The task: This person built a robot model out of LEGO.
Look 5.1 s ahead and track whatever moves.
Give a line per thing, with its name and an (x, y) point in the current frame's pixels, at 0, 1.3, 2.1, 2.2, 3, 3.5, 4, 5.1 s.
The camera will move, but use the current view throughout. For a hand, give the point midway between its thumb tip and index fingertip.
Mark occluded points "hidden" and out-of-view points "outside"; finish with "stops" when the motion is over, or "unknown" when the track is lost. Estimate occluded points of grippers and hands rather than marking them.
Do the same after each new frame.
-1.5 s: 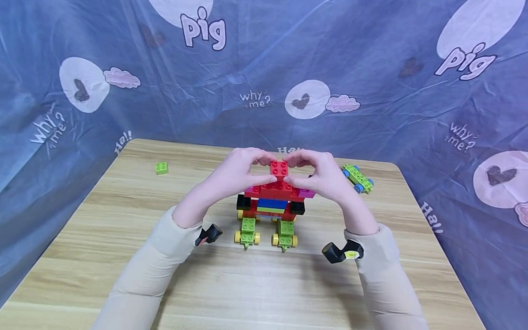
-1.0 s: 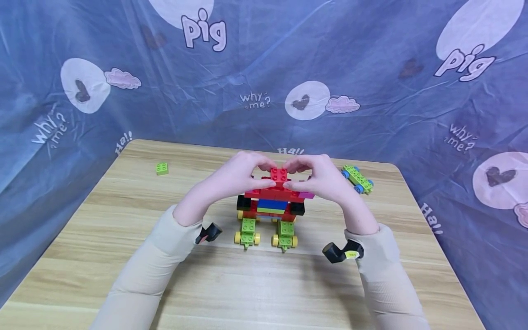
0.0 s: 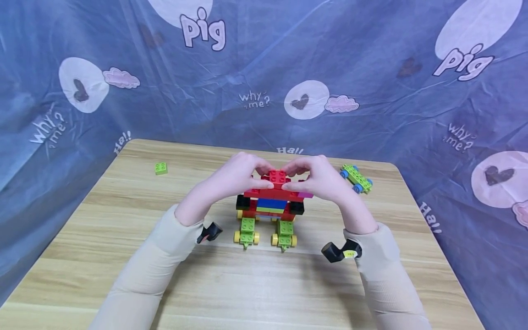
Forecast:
left hand: (280, 179) (280, 182) (280, 181) (281, 180) (279, 180) (266, 167) (210, 135) (162, 145)

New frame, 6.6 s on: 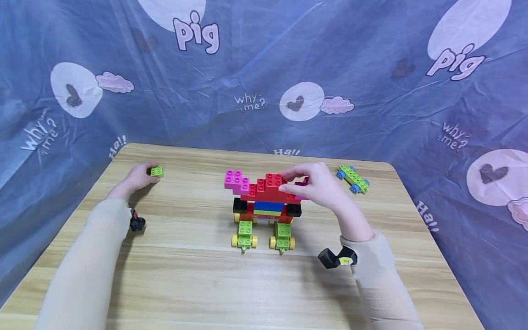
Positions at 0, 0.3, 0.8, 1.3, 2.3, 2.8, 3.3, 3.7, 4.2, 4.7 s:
lime green square LEGO brick: (157, 171) (157, 171) (155, 167) (161, 154) (210, 132) (247, 150) (265, 164) (271, 168) (280, 168) (279, 170)
left hand: (159, 171) (159, 171) (157, 167) (165, 152) (220, 130) (257, 148) (273, 161) (278, 165) (280, 167) (281, 170)
right hand: (286, 183) (286, 183) (286, 183) (286, 183) (284, 176) (283, 161) (281, 164) (285, 171) (292, 171) (292, 173)

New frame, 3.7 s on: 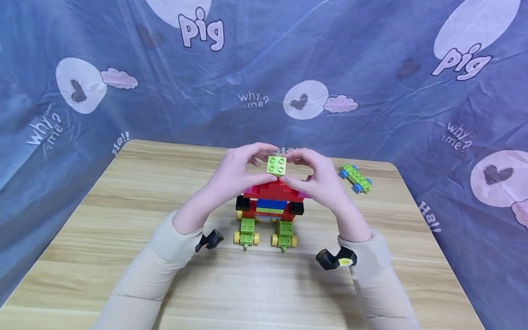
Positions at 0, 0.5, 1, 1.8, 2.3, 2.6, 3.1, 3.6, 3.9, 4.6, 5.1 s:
left hand: (282, 163) (284, 165) (284, 168) (282, 170) (280, 172) stops

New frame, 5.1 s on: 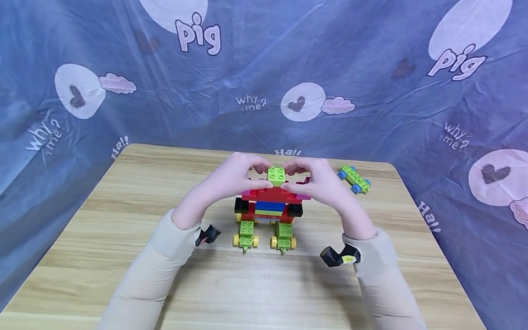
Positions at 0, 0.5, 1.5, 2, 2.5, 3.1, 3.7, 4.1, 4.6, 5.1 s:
green LEGO car base with blue wheels: (355, 179) (355, 179) (355, 179) (355, 179) (355, 179) (352, 177) (350, 176) (350, 176) (348, 168) (336, 153)
right hand: (288, 179) (296, 170) (358, 155) (370, 163) (368, 172) (361, 176) (360, 177) (360, 177) (359, 171) (348, 154)

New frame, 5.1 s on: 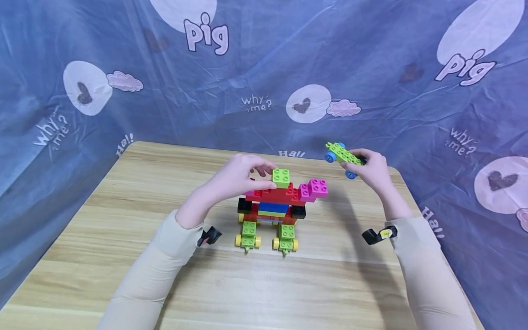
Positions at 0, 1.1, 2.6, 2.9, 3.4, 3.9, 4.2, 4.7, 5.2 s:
green LEGO car base with blue wheels: (344, 156) (295, 151) (282, 171) stops
left hand: (281, 178) (277, 145) (278, 162) stops
right hand: (353, 157) (299, 152) (286, 171) stops

